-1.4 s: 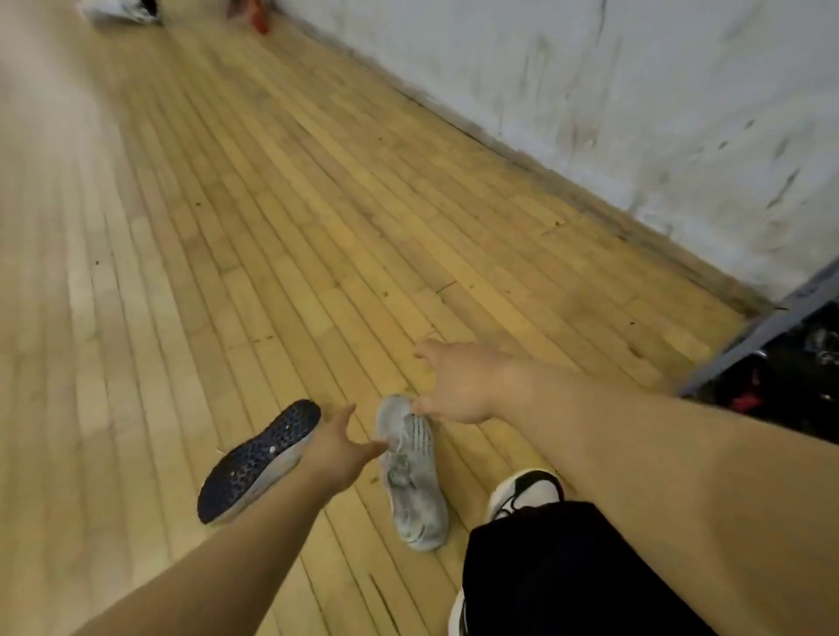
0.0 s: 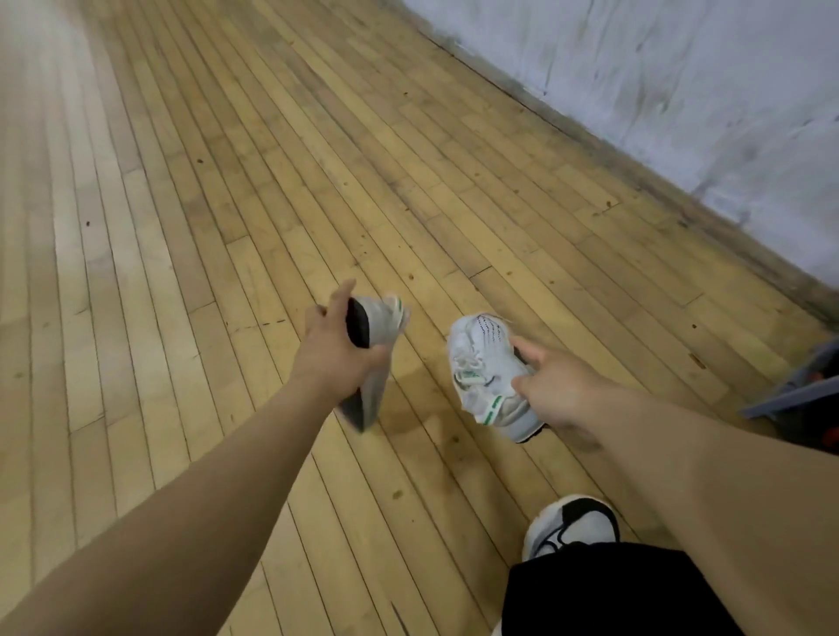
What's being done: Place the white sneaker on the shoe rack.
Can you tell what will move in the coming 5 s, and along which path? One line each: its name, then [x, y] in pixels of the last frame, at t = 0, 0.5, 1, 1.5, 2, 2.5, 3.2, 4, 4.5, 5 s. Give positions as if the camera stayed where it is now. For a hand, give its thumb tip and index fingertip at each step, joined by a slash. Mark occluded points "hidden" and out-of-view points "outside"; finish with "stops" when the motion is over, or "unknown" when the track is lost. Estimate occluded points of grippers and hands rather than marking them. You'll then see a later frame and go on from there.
white sneaker with green heel stripe: [371, 357] [445, 334] hidden hidden hidden hidden hidden outside outside outside
white sneaker with green heel stripe: [490, 375] [564, 317] hidden hidden hidden hidden hidden outside outside outside
left hand: [384, 349]/[354, 287] [432, 332]/[375, 282] unknown
right hand: [521, 378]/[511, 331] [599, 329]/[609, 273] unknown

